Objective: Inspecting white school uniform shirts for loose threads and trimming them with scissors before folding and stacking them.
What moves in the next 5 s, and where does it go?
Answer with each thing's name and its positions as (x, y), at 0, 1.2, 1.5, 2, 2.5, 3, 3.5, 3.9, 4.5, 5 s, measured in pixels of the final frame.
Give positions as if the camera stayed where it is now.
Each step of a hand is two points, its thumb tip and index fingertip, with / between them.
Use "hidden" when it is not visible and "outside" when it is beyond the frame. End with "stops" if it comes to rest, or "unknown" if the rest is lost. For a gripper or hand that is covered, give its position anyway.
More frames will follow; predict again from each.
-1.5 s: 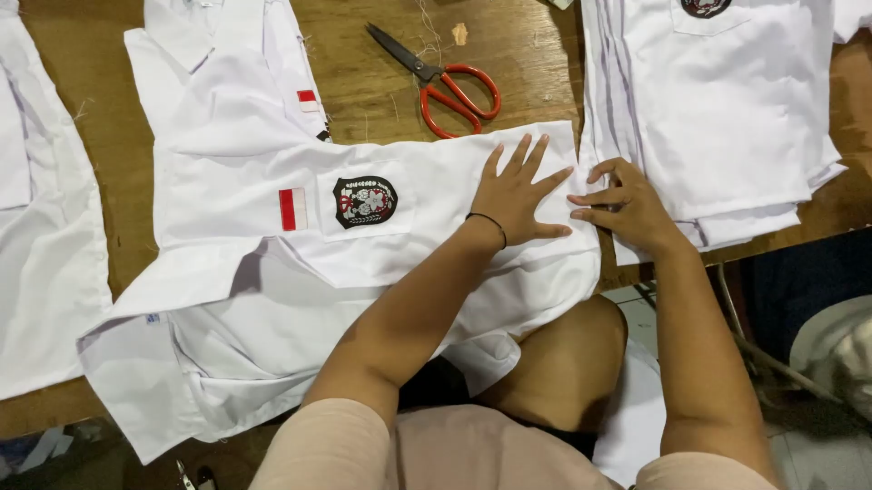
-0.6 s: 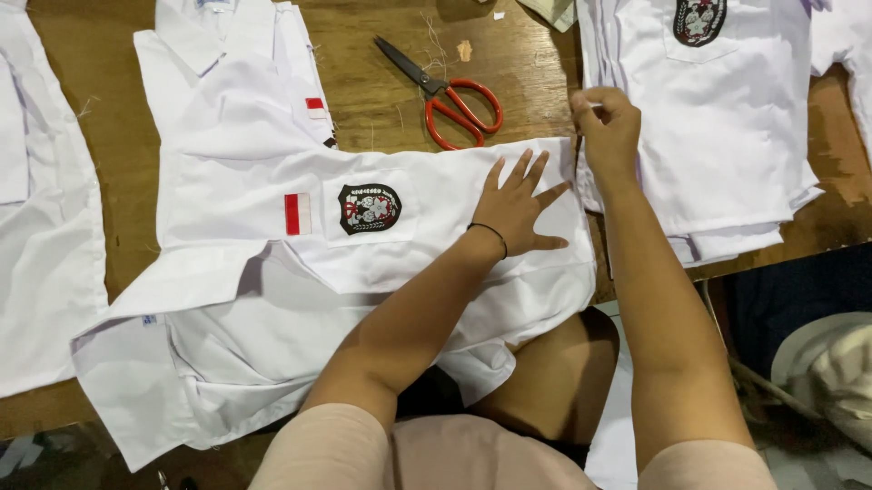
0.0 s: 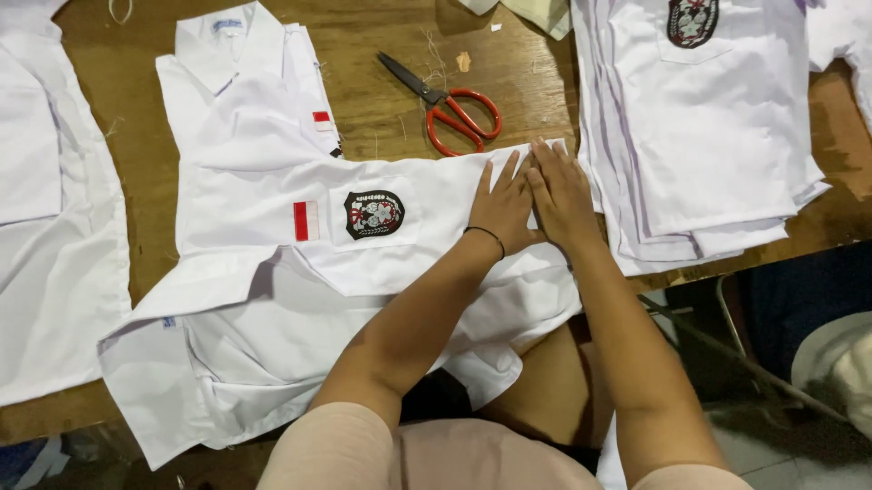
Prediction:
white uniform shirt with badge: (352, 275) (352, 275) (352, 275) (352, 275) (372, 276) (365, 282) (366, 284) (369, 281) (355, 293) (373, 281)
left hand: (551, 234)/(539, 166) (435, 291)/(418, 237) (384, 305)/(342, 252) (251, 317)/(213, 276) (196, 297)/(153, 274) (150, 313)/(137, 266) (109, 319)/(130, 290) (101, 314)/(135, 289) (140, 261)/(167, 236) (339, 241)/(329, 191)
right hand: (531, 170)/(533, 142) (531, 179)/(534, 161) (529, 180)/(533, 159) (532, 179)/(532, 155) (531, 179)/(532, 156) (529, 181)/(529, 157) (531, 180)/(530, 158) (530, 182)/(529, 158) (508, 184)/(524, 154) (406, 227)/(426, 184)

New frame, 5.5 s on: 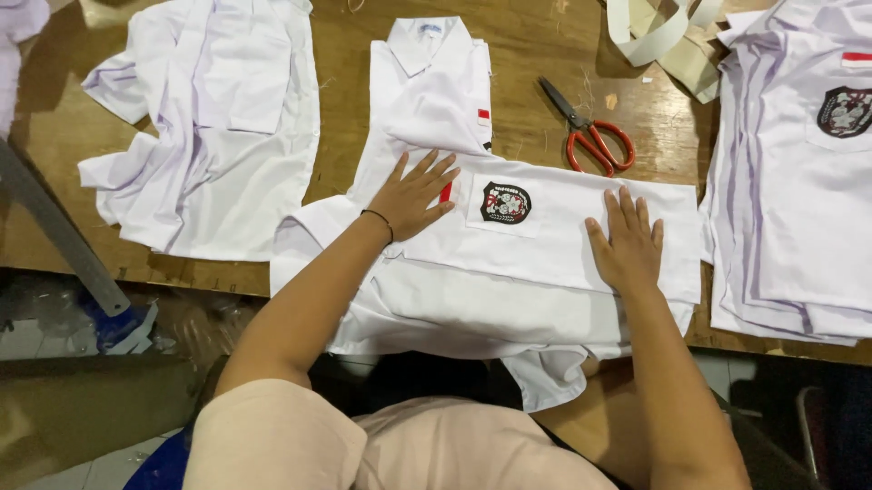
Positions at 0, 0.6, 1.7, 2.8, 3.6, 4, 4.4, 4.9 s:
left hand: (454, 205)/(457, 172) (426, 265)/(425, 256) (405, 264)/(419, 233) (370, 222)/(370, 225) (355, 249)/(365, 232) (377, 261)/(390, 255) (360, 227)/(360, 234) (301, 185)/(305, 189)

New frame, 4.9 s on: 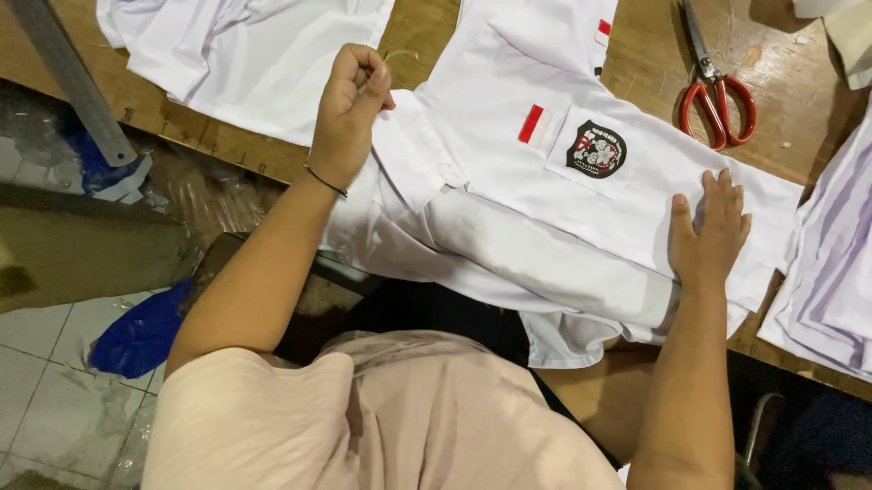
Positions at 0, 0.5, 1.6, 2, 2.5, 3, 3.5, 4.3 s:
red-handled scissors: (708, 76) (708, 76) (708, 76) (708, 76) (703, 77) (722, 89) (634, 164) (519, 187)
left hand: (383, 68)/(384, 76) (373, 31)/(391, 18) (437, 137)/(447, 157) (443, 143)/(446, 169) (449, 169)/(445, 166) (443, 156)/(439, 158) (435, 153)/(438, 158) (433, 153)/(437, 157)
right hand: (684, 200)/(707, 175) (683, 200)/(706, 176) (683, 199)/(706, 175) (714, 172)/(723, 162) (703, 117)/(724, 98) (716, 122)/(744, 123) (642, 205)/(661, 160) (539, 209)/(558, 180)

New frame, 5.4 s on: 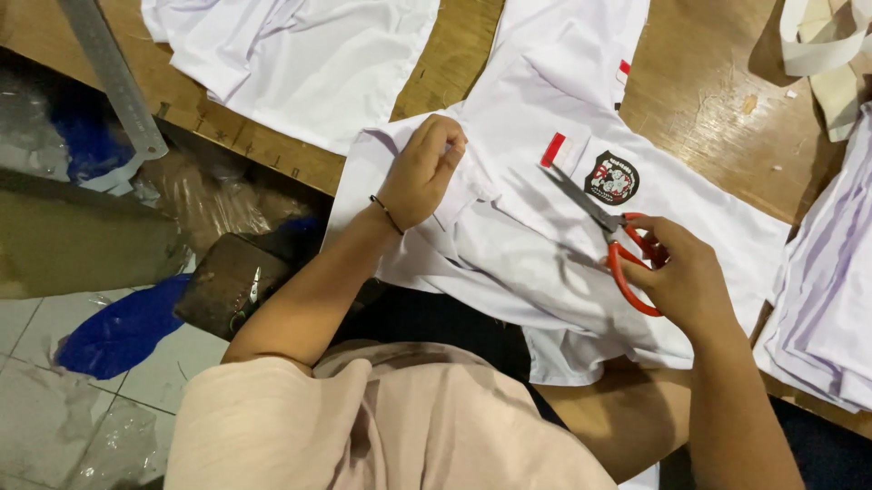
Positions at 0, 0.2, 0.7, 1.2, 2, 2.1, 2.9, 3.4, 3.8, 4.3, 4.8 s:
red-handled scissors: (614, 229) (655, 239) (712, 264) (722, 269) (705, 265) (704, 265) (657, 311) stops
white uniform shirt with badge: (549, 237) (548, 236) (557, 232) (557, 232) (562, 231) (563, 231) (572, 230) (569, 231) (567, 232) (564, 231) (572, 233)
left hand: (458, 143)/(458, 151) (461, 139)/(459, 152) (438, 72)/(445, 82) (401, 74)/(455, 32) (550, 242)/(551, 230) (552, 247)/(550, 234) (588, 234)/(573, 244) (592, 232)/(578, 241) (593, 233)/(580, 243) (593, 235)/(584, 243) (596, 214)/(593, 221)
right hand: (608, 262)/(624, 232) (650, 270)/(651, 248) (740, 295)/(692, 282) (731, 288)/(696, 282) (718, 286)/(664, 266) (717, 286)/(664, 265) (633, 340)/(670, 318) (639, 336)/(672, 317) (643, 334)/(672, 317) stops

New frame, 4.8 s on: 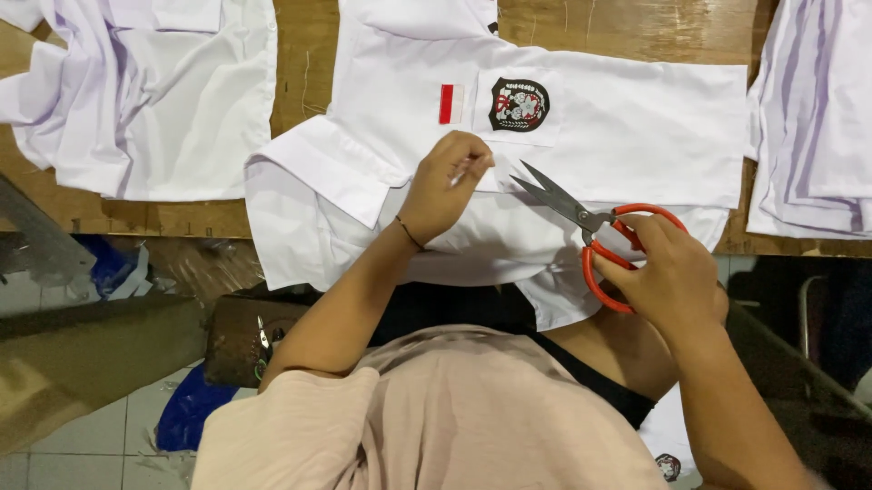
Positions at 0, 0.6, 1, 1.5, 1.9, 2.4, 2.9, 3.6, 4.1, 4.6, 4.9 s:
red-handled scissors: (591, 222) (524, 213) (519, 212) (519, 214) (600, 214) (647, 240) (658, 251) (652, 258) (655, 264) (645, 252) (641, 248)
left hand: (485, 157)/(488, 165) (448, 144)/(455, 149) (456, 148)/(460, 156) (454, 145)/(458, 152) (458, 137)/(462, 135) (548, 69)/(551, 74) (489, 11)/(505, 14) (552, 197)/(556, 184) (582, 190)/(572, 197) stops
right hand: (600, 253)/(622, 226) (534, 244)/(554, 211) (534, 239)/(548, 209) (536, 242)/(547, 212) (594, 251)/(607, 217) (634, 269)/(648, 252) (647, 277)/(660, 263) (640, 282)/(652, 267) (640, 295)/(676, 270) (639, 282)/(675, 259) (640, 279)/(672, 256)

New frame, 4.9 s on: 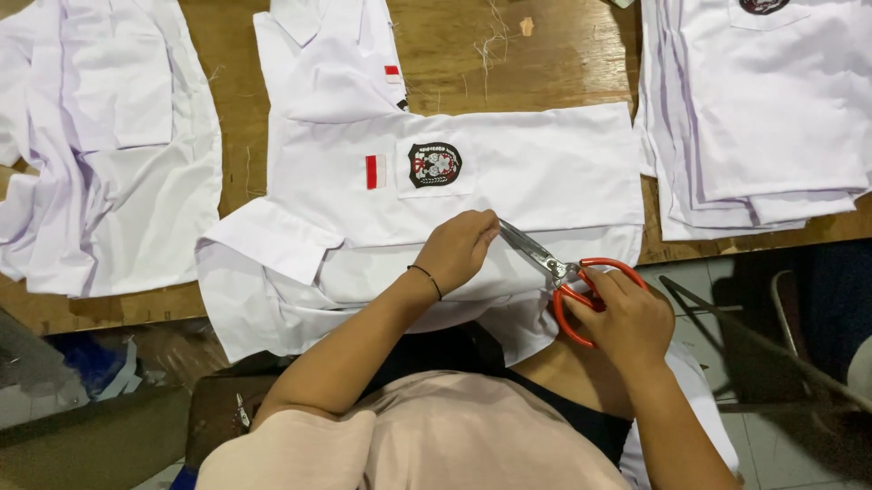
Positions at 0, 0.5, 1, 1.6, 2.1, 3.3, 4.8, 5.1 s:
red-handled scissors: (560, 271) (558, 272) (561, 273) (525, 270) (505, 262) (569, 267) (606, 290) (616, 289)
left hand: (493, 231)/(492, 236) (492, 233)/(494, 236) (491, 233)/(493, 235) (437, 207)/(439, 213) (443, 214)/(443, 216) (445, 174)/(444, 168) (527, 231)/(525, 219) (547, 236)/(540, 232)
right hand: (566, 299)/(587, 274) (562, 300)/(583, 274) (566, 303)/(587, 280) (529, 302)/(547, 269) (519, 291)/(533, 260) (574, 306)/(577, 274) (601, 310)/(609, 295) (609, 311)/(624, 296)

